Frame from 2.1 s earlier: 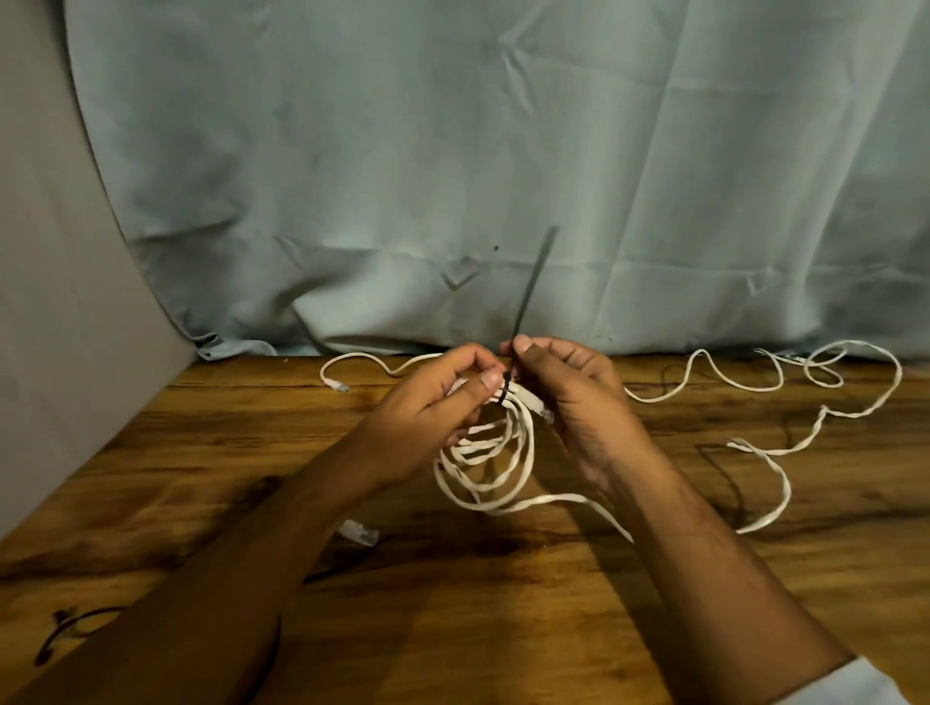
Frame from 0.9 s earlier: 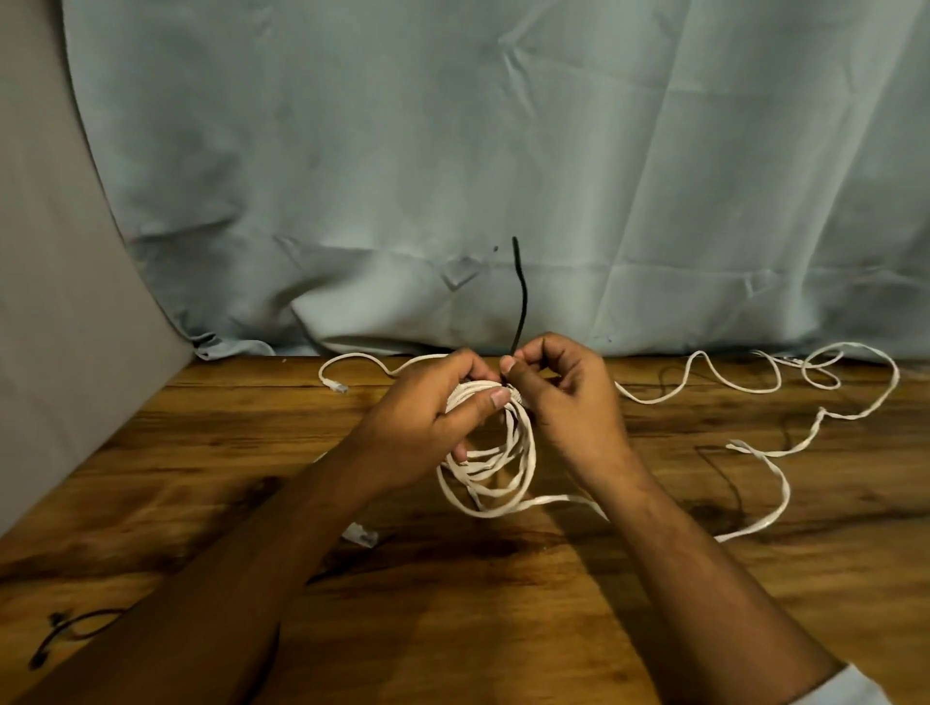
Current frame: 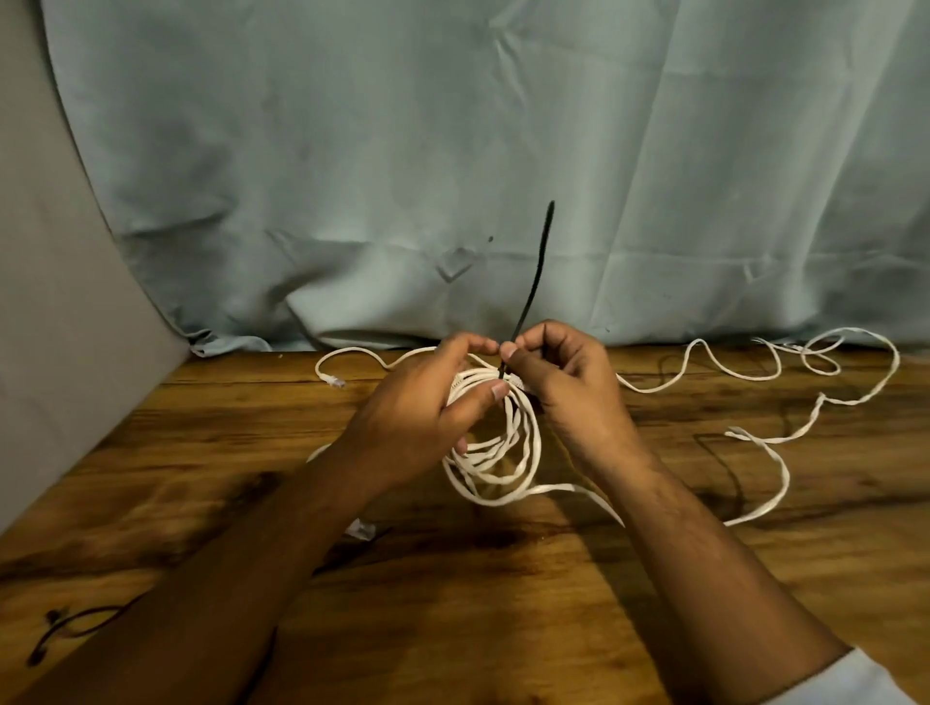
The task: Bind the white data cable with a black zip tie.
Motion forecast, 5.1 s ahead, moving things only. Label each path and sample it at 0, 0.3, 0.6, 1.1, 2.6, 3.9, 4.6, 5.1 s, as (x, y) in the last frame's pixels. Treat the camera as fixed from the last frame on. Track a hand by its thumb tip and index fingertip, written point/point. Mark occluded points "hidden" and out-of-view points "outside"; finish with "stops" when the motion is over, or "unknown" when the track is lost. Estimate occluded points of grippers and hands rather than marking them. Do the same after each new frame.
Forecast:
coiled white data cable: (494, 439) (495, 436) (490, 437) (486, 446) (456, 421) (485, 451) (490, 455) (493, 454)
black zip tie: (532, 295) (526, 304) (544, 280) (537, 294) (463, 399) (495, 393) (507, 359) (512, 349)
left hand: (502, 380)/(500, 355) (504, 374)/(500, 346) (505, 394)/(502, 362) (504, 405)/(502, 378) (466, 371)/(457, 371) (493, 400)/(490, 316) (510, 416)/(520, 362) (505, 410)/(517, 385)
right hand: (505, 346)/(509, 359) (506, 337)/(512, 348) (504, 342)/(509, 354) (501, 359)/(511, 368) (473, 412)/(470, 360) (489, 369)/(489, 376) (501, 395)/(507, 408) (493, 379)/(492, 391)

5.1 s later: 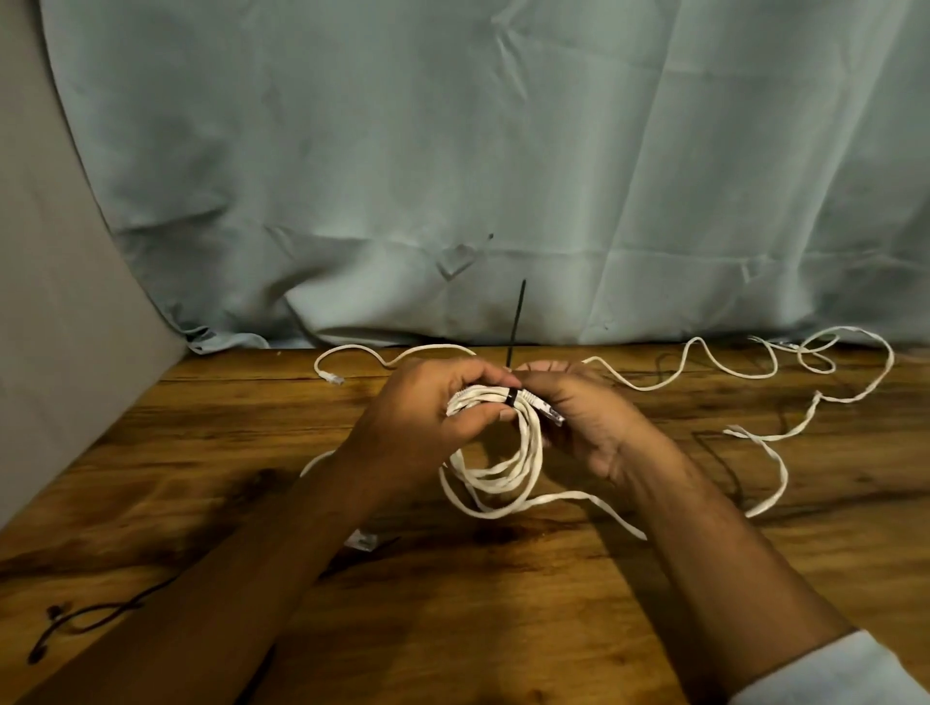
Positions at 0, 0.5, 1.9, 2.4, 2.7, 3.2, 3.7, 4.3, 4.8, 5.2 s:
coiled white data cable: (494, 451) (464, 432) (494, 453) (473, 439) (463, 428) (461, 439) (443, 440) (475, 409) (464, 400) (466, 401)
black zip tie: (513, 346) (470, 390) (508, 365) (484, 391) (471, 402) (468, 415) (449, 413) (491, 358) (481, 352) (484, 361)
left hand: (506, 407)/(519, 383) (473, 390)/(476, 376) (501, 403)/(506, 353) (476, 388)/(487, 377) (470, 387)/(474, 381) (465, 402)/(469, 394) (454, 400)/(462, 394) (476, 377)/(479, 357) (473, 361)/(471, 344) (473, 350)/(475, 345)
right hand: (494, 376)/(493, 389) (482, 407)/(484, 366) (496, 371)/(502, 387) (486, 372)/(493, 370) (482, 413)/(486, 379) (475, 435)/(466, 405) (456, 414)/(455, 396) (494, 361)/(503, 351) (500, 360)/(500, 355) (501, 365)/(505, 356)

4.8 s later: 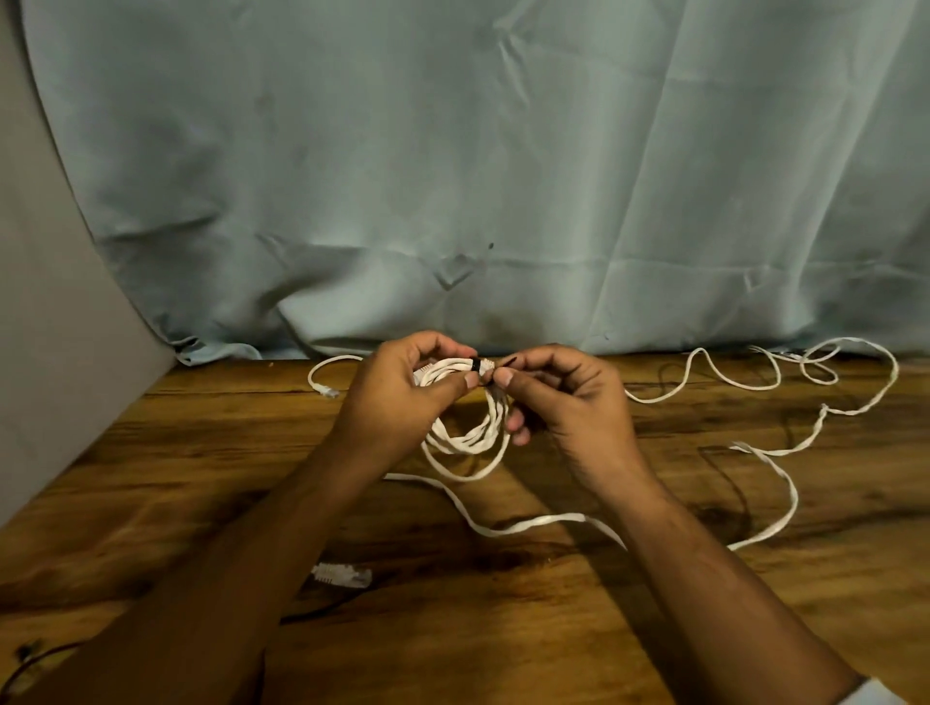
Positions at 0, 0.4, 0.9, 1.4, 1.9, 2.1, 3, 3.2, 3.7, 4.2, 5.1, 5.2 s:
coiled white data cable: (465, 417) (467, 418) (470, 420) (469, 430) (473, 432) (476, 435) (488, 433) (483, 433) (473, 433) (481, 434) (490, 421) (496, 423)
black zip tie: (484, 368) (486, 376) (479, 371) (476, 383) (477, 385) (482, 388) (502, 386) (495, 386) (483, 384) (490, 385) (499, 370) (499, 369)
left hand: (475, 376)/(473, 358) (475, 366)/(477, 360) (461, 349)/(466, 371) (465, 352)/(468, 374) (470, 355)/(472, 376) (476, 358)/(475, 379) (497, 410)/(495, 376) (502, 418)/(487, 378) (488, 400)/(478, 377) (495, 403)/(485, 378) (498, 392)/(490, 362) (500, 388)/(493, 362)
right hand: (504, 376)/(503, 371) (504, 381)/(508, 372) (503, 370)/(497, 360) (495, 391)/(493, 384) (503, 397)/(495, 394) (503, 395)/(498, 398) (517, 389)/(524, 378) (506, 394)/(515, 386) (498, 396)/(494, 380) (500, 393)/(502, 380) (507, 379)/(481, 381) (508, 379)/(500, 378)

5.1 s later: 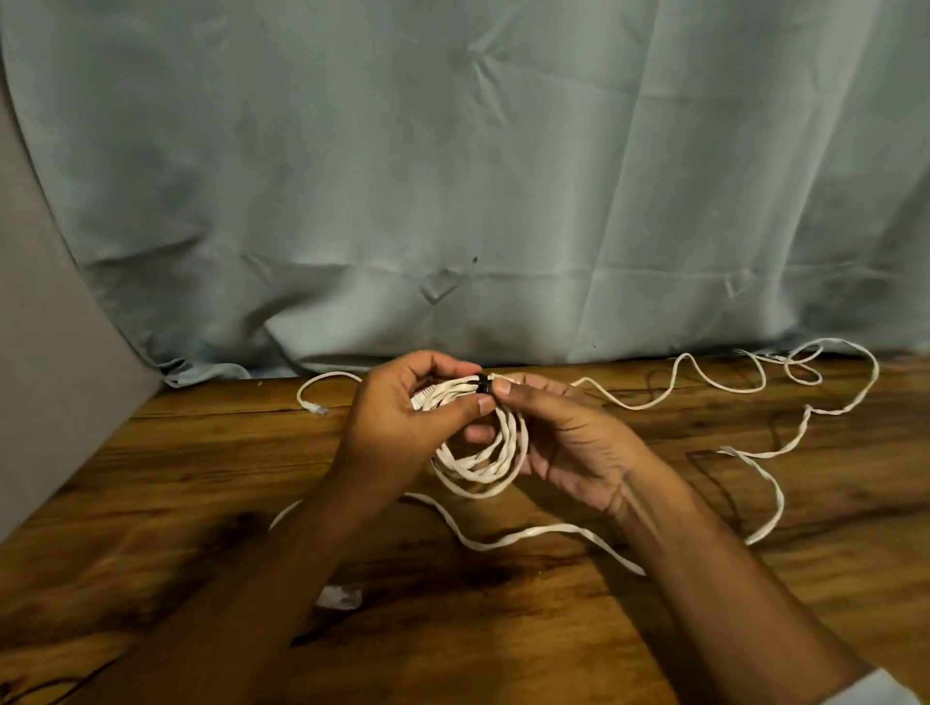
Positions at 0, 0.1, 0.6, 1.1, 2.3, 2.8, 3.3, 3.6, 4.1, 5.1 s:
coiled white data cable: (477, 435) (482, 437) (483, 433) (482, 451) (468, 438) (455, 445) (477, 409) (473, 398) (501, 397) (495, 390)
black zip tie: (484, 384) (483, 383) (488, 384) (480, 401) (462, 381) (456, 398) (488, 359) (473, 349) (507, 351) (517, 348)
left hand: (483, 405)/(475, 376) (485, 402)/(477, 375) (469, 383)/(479, 362) (466, 392)/(467, 391) (475, 369)/(465, 375) (454, 379)/(448, 390) (465, 377)/(473, 382) (459, 373)/(469, 380) (459, 357)/(500, 370) (486, 371)/(465, 346)
right hand: (491, 393)/(467, 395) (492, 393)/(485, 392) (495, 389)/(491, 387) (488, 403)/(483, 400) (479, 397)/(484, 384) (471, 409)/(473, 395) (502, 371)/(501, 368) (486, 378)/(481, 386) (537, 348)/(520, 374) (547, 346)/(518, 353)

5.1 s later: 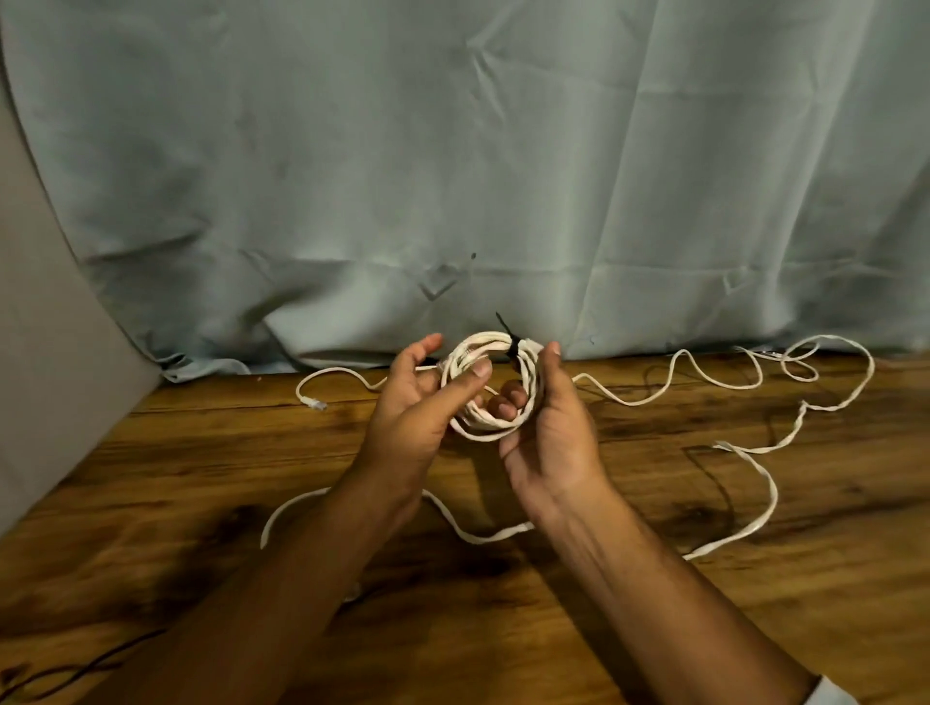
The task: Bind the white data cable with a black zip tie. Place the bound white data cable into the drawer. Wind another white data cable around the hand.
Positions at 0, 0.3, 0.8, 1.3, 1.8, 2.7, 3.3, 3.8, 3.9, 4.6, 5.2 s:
coiled white data cable: (491, 385) (470, 391) (437, 407) (468, 402) outside hidden hidden hidden hidden hidden hidden
black zip tie: (513, 343) (498, 352) (456, 376) (503, 356) outside hidden hidden hidden hidden hidden hidden
long white data cable: (773, 488) (773, 488) (773, 488) (773, 488) (773, 488) (773, 488) (773, 488) (773, 488) (773, 488) (773, 488) (751, 507)
left hand: (482, 366)/(462, 342) (444, 364)/(462, 363) (383, 332)/(418, 374) (420, 349)/(449, 360) outside/(905, 468) unknown
right hand: (543, 342)/(514, 349) (513, 355)/(506, 354) (470, 369)/(453, 395) (484, 361)/(487, 385) outside unknown

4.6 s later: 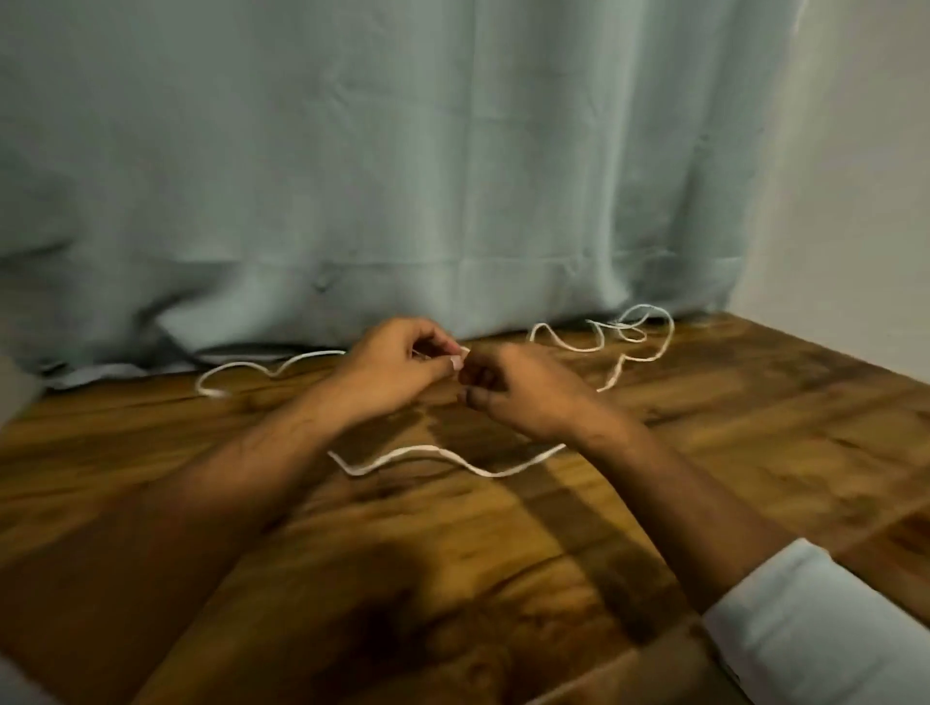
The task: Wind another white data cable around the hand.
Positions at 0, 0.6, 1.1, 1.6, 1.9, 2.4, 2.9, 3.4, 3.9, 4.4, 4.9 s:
long white data cable: (609, 384) (593, 426) (581, 450) (595, 476) (605, 465) (604, 459) (580, 444) (532, 395) (483, 396) (481, 386) (502, 414)
left hand: (465, 363)/(459, 357) (279, 429)/(281, 418) (263, 383)/(291, 393) (287, 363)/(310, 381) (290, 301)/(336, 302) (312, 329)/(333, 354) (339, 380)/(352, 403) (323, 325)/(323, 346) (289, 305)/(299, 312) (312, 334)/(324, 357) (338, 349)/(341, 380)
right hand: (458, 395)/(460, 383) (296, 454)/(300, 444) (369, 383)/(375, 380) (336, 367)/(321, 371) (327, 397)/(314, 372) (345, 422)/(327, 414) (335, 367)/(360, 375) (343, 371)/(342, 320) (326, 406)/(323, 405) (340, 392)/(336, 383) (362, 355)/(350, 340)

